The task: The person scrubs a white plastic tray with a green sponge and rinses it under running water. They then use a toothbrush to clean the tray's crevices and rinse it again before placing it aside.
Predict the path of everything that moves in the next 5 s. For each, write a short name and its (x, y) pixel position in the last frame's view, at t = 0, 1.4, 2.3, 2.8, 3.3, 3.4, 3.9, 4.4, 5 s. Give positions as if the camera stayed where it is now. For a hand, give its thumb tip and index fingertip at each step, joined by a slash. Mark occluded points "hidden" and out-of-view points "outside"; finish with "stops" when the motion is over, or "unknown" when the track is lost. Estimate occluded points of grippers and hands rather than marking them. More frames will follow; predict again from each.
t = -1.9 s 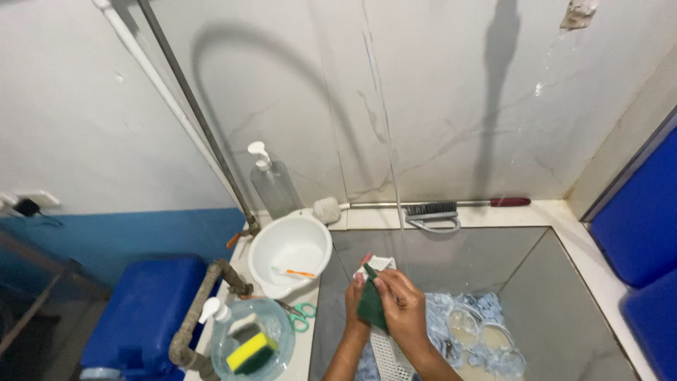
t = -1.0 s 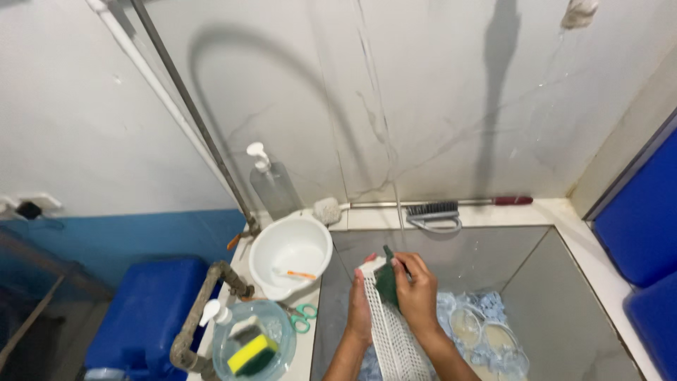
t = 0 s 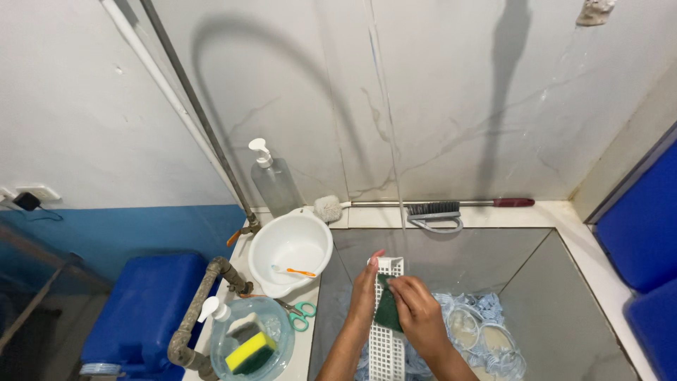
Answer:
white perforated plastic tray: (386, 330) (380, 306) (357, 273) (386, 309) (387, 311) (369, 282) (378, 282) (384, 301) (380, 284)
green scouring sponge: (387, 306) (372, 281) (384, 339) (381, 287) (382, 285) (380, 318) (395, 353) (409, 310) (377, 327)
left hand: (373, 261)/(385, 257) (350, 227)/(365, 220) (324, 216)/(325, 206) (353, 236)/(356, 223) (356, 240)/(364, 226) (333, 230)/(339, 216) (333, 221)/(363, 224) (384, 327)/(363, 260) (365, 289)/(371, 252)
right hand: (393, 278)/(389, 269) (382, 271)/(375, 261) (387, 313)/(387, 306) (386, 265)/(385, 263) (385, 264)/(385, 263) (381, 294)/(382, 293) (396, 344)/(395, 334) (406, 281)/(400, 280) (390, 300)/(386, 288)

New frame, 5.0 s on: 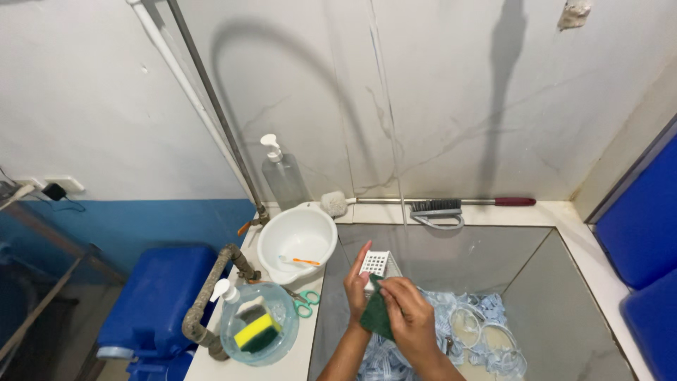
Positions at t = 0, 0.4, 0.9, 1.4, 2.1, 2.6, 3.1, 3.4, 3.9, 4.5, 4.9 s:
white perforated plastic tray: (381, 273) (390, 309) (377, 303) (393, 318) (384, 291) (374, 274) (380, 274) (370, 275) (360, 244) (353, 244) (371, 250)
green scouring sponge: (377, 311) (387, 279) (373, 282) (391, 273) (370, 298) (381, 322) (379, 313) (410, 352) (408, 335) (396, 334) (409, 311)
left hand: (366, 276)/(373, 243) (364, 272)/(376, 243) (362, 277)/(375, 249) (351, 266)/(373, 244) (352, 250)/(365, 238) (339, 246)/(351, 233) (339, 241)/(354, 226) (319, 230)/(332, 215) (344, 254)/(377, 243) (337, 264)/(367, 248) (351, 280)/(379, 265)
right hand: (390, 287)/(385, 275) (394, 274)/(388, 264) (385, 277)/(380, 266) (396, 259)/(396, 250) (379, 279)/(382, 272) (386, 300)/(387, 295) (385, 295)/(390, 290) (413, 343)/(417, 331) (418, 318)/(414, 309) (408, 320)/(395, 304) (412, 311)/(407, 296)

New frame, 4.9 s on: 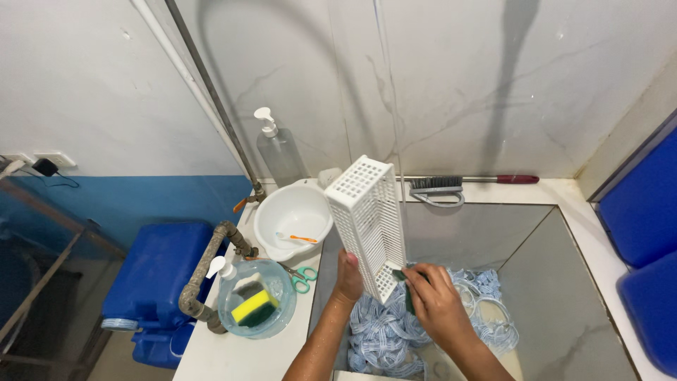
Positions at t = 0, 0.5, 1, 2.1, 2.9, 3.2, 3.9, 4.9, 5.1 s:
white perforated plastic tray: (369, 228) (380, 228) (359, 236) (383, 239) (379, 237) (376, 240) (361, 249) (378, 238) (383, 249)
green scouring sponge: (407, 288) (394, 284) (431, 291) (403, 282) (392, 272) (414, 258) (388, 310) (387, 314) (399, 257)
left hand: (349, 258)/(377, 243) (358, 249)/(384, 245) (331, 235)/(360, 220) (378, 239)/(372, 227) (369, 246)/(354, 231) (360, 238)/(367, 240) (350, 248)/(355, 244) (373, 247)/(377, 248) (388, 266)/(390, 257)
right hand: (410, 288)/(406, 273) (405, 297)/(388, 288) (438, 277)/(434, 267) (403, 258)/(398, 261) (403, 250)/(393, 255) (423, 245)/(413, 248) (391, 285)/(393, 283) (389, 288)/(389, 291) (408, 239)/(406, 242)

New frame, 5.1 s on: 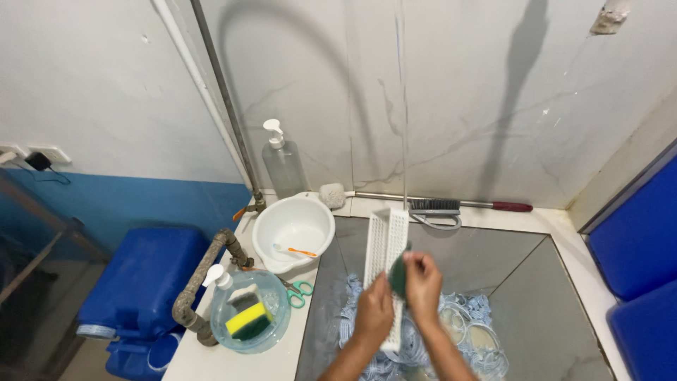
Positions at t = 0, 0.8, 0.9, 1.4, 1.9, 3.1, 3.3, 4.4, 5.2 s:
white perforated plastic tray: (385, 267) (384, 272) (375, 278) (424, 271) (422, 305) (418, 263) (402, 259) (381, 264) (404, 250)
green scouring sponge: (399, 275) (412, 275) (411, 283) (432, 287) (450, 255) (468, 318) (466, 338) hidden hidden
left hand: (390, 284)/(391, 274) (399, 269)/(407, 284) (397, 269)/(410, 282) (396, 256)/(422, 259) (413, 287)/(412, 251) (418, 227)/(403, 212) (414, 229)/(398, 215) (385, 237)/(388, 237) (400, 210)/(400, 218)
right hand: (408, 257)/(406, 260) (415, 271)/(417, 269) (420, 265)/(420, 266) (418, 287)/(430, 272) (448, 250)/(447, 241) (472, 306)/(463, 314) (468, 322)/(459, 331) (397, 212)/(392, 222) (399, 195)/(397, 204)

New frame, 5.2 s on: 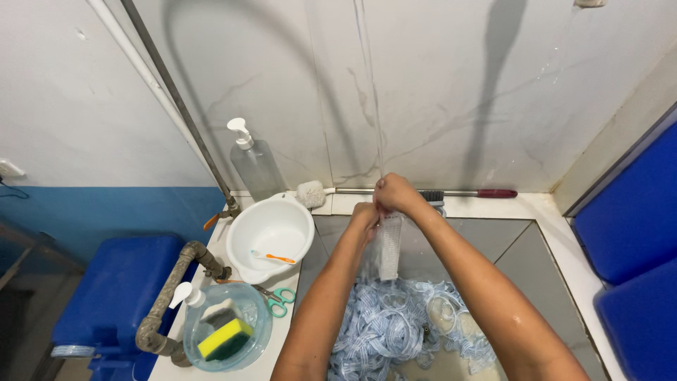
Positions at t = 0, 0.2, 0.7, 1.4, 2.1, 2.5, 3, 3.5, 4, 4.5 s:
white perforated plastic tray: (388, 246) (386, 241) (382, 237) (395, 286) (325, 322) (334, 310) (372, 307) (371, 308) (376, 306) (373, 302)
orange and white toothbrush: (274, 257) (274, 257) (274, 257) (274, 257) (269, 242) (368, 249) (385, 279) (400, 293) (395, 291) (395, 283)
left hand: (384, 203)/(384, 212) (382, 203)/(380, 209) (379, 197)/(380, 201) (396, 265)/(399, 250) (309, 300)/(310, 288) (324, 278)/(327, 274) (365, 281)/(368, 275) (367, 288)/(370, 277) (368, 287)/(373, 277) (363, 279)/(367, 271)
right hand: (381, 190)/(378, 199) (379, 187)/(377, 192) (379, 174)/(377, 183) (404, 236)/(398, 253) (284, 243)/(280, 241) (391, 258)/(383, 244) (428, 307)/(401, 272) (439, 321)/(413, 285) (437, 317)/(410, 283) (438, 314)/(412, 279)

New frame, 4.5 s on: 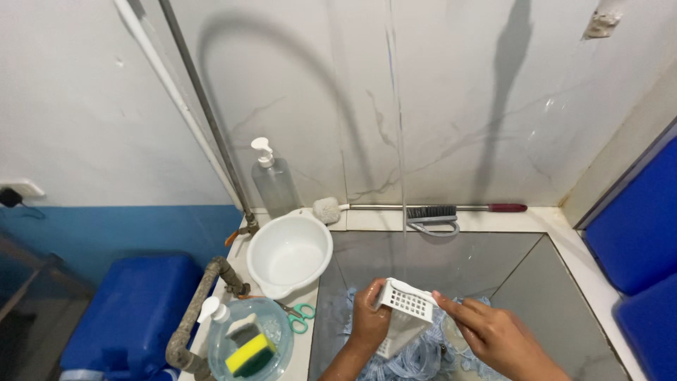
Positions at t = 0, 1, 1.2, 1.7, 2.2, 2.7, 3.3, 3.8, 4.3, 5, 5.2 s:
white perforated plastic tray: (403, 317) (383, 283) (370, 270) (395, 284) (414, 268) (417, 311) (409, 291) (394, 283) (359, 251) (370, 270) (367, 268)
orange and white toothbrush: (426, 296) (411, 279) (434, 308) (418, 270) (490, 287) (464, 247) (423, 292) (410, 270) (395, 289) (432, 301) (426, 317)
left hand: (392, 294)/(395, 286) (349, 241)/(353, 237) (327, 231)/(333, 228) (354, 243)/(364, 240) (360, 251)/(365, 246) (422, 302)/(424, 286) (392, 269)/(416, 279) (373, 265)/(399, 268) (338, 248)/(363, 241) (343, 255)/(372, 248) (342, 256)/(373, 249)
right hand: (470, 328)/(442, 293) (426, 308)/(419, 284) (448, 333)/(441, 310) (442, 302)/(429, 274) (462, 298)/(467, 282) (456, 264)/(451, 250) (431, 327)/(429, 289) (417, 314)/(413, 279) (418, 334)/(405, 300) (444, 337)/(434, 308) (439, 339)/(431, 314)

